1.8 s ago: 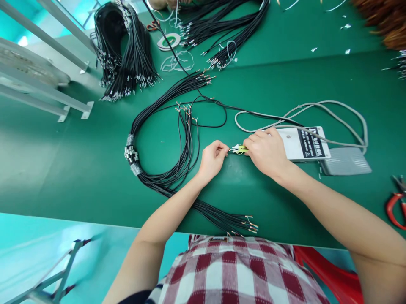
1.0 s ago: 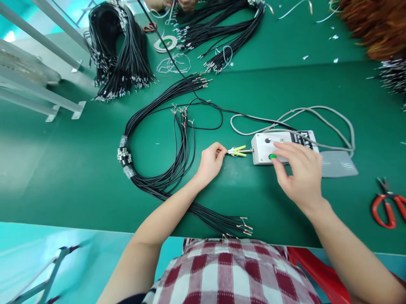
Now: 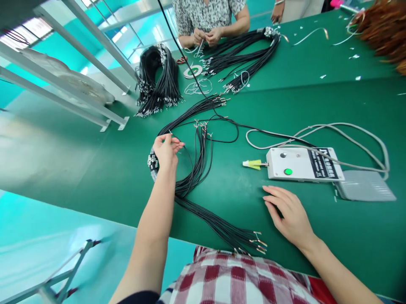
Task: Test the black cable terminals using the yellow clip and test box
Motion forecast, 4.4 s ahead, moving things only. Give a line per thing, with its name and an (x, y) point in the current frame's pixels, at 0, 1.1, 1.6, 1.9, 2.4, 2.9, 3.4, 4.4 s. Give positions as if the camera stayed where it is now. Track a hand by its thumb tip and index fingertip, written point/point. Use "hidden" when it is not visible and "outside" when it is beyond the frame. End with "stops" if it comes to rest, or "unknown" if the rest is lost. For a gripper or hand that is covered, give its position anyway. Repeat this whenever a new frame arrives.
left hand: (176, 135)/(176, 137) (249, 199)/(249, 199) (254, 199)/(251, 200) (255, 197)/(250, 199) (257, 197)/(250, 200) (255, 195)/(250, 199) (255, 195)/(251, 200) (253, 191)/(250, 193)
right hand: (268, 204)/(262, 200) (269, 202)/(264, 196) (266, 191)/(260, 190) (257, 196)/(256, 195) (258, 190)/(257, 192) (262, 190)/(259, 193) (256, 191)/(254, 191) (255, 192)/(257, 198)

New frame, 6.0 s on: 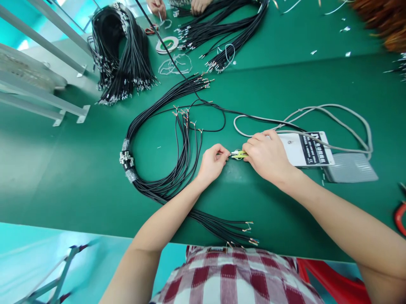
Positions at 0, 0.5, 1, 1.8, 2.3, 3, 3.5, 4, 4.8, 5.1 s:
black cable with stripped ends: (224, 156) (225, 155) (225, 155) (227, 184) (151, 144) hidden hidden hidden hidden hidden
left hand: (230, 153)/(227, 156) (232, 152)/(228, 156) (231, 153)/(228, 156) (226, 191)/(225, 187) (160, 140)/(161, 144) (174, 143)/(172, 152) (173, 145)/(172, 152) (173, 145)/(172, 152) (170, 150)/(172, 155) (200, 229)/(205, 220)
right hand: (249, 151)/(249, 154) (246, 155)/(247, 152) (287, 177)/(286, 175) (256, 202)/(249, 200) (255, 200)/(249, 197) (252, 207)/(245, 205) unknown

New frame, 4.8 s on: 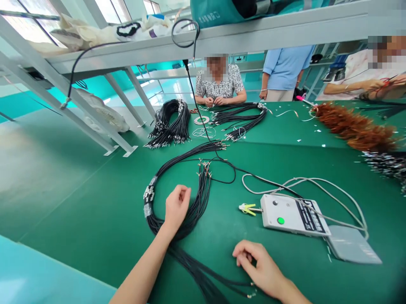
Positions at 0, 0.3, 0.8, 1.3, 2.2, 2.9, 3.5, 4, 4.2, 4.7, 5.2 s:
black cable with stripped ends: hidden hidden (219, 240) (236, 241) (234, 231) (233, 231) (234, 230) (232, 231) (232, 234) (233, 230) (232, 229)
left hand: (190, 192)/(190, 197) (198, 292)/(205, 278) (208, 257)/(196, 252) (237, 254)/(237, 249) (244, 233)/(238, 234) (243, 232)/(236, 237) (242, 233)/(236, 237) (240, 229)/(237, 227) (236, 225)/(235, 224) (239, 228)/(236, 227) (236, 228)/(234, 231)
right hand: (237, 249)/(234, 256) (238, 246)/(235, 253) (247, 231)/(243, 235) (244, 238)/(241, 230) (241, 228)/(241, 229) (240, 229)/(238, 227) (240, 228)/(242, 232) (235, 233)/(236, 238) (236, 230)/(237, 235) (238, 230)/(239, 234) (240, 231)/(239, 233)

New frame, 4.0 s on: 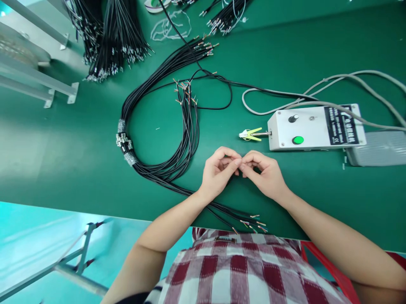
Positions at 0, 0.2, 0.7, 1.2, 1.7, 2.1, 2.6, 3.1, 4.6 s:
black cable with stripped ends: (235, 163) (235, 166) (235, 163) (234, 161) (233, 163) (226, 146) (228, 136) (231, 135) (176, 115)
left hand: (244, 160)/(240, 158) (240, 156)/(238, 156) (244, 159)/(239, 158) (239, 160)/(237, 163) (240, 161)/(239, 164) (237, 144)/(229, 149) (238, 134)/(232, 137) (239, 133)/(235, 136) (181, 107)/(179, 114)
right hand: (239, 164)/(240, 169) (240, 162)/(241, 166) (242, 161)/(243, 164) (245, 162)/(243, 164) (242, 163)/(242, 162) (257, 146)/(256, 135) (257, 130)/(256, 138) (259, 131)/(258, 135) (278, 178)/(274, 177)

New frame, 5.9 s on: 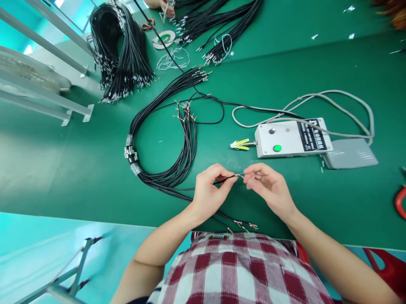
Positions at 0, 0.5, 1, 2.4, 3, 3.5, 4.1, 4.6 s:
black cable with stripped ends: (225, 179) (230, 177) (234, 171) (221, 148) stops
left hand: (236, 177)/(233, 181) (242, 179)/(234, 181) (244, 169)/(239, 172) (229, 145)/(225, 148) (231, 143)/(228, 146) stops
right hand: (246, 178)/(245, 174) (241, 176)/(241, 177) (242, 174)/(244, 180) (249, 141)/(247, 144) (248, 141)/(246, 143) (262, 155)/(260, 142) (248, 142)/(246, 143) (251, 149)/(252, 142)

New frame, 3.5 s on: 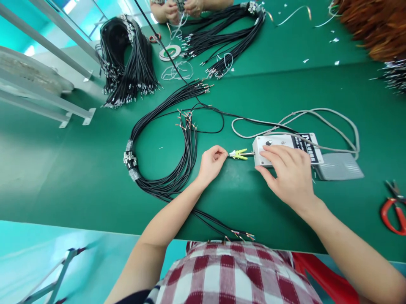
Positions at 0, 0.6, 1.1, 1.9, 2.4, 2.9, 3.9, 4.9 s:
black cable with stripped ends: (222, 155) (221, 155) (222, 155) (216, 156) (170, 131) hidden hidden hidden
black cable with stripped ends: hidden hidden hidden hidden hidden (223, 214) (230, 188) (231, 182)
left hand: (228, 154)/(226, 156) (229, 153)/(226, 156) (229, 153)/(227, 156) (221, 153)/(218, 156) (164, 129)/(161, 129) (222, 216)/(219, 215) (239, 186)/(237, 191) (236, 182)/(237, 186)
right hand: (259, 165)/(257, 153) (246, 152)/(244, 153) (249, 159)/(249, 152) (271, 177)/(271, 177) (254, 192)/(250, 189) (253, 191)/(249, 189) (246, 182)/(242, 182) (241, 174)/(240, 174)

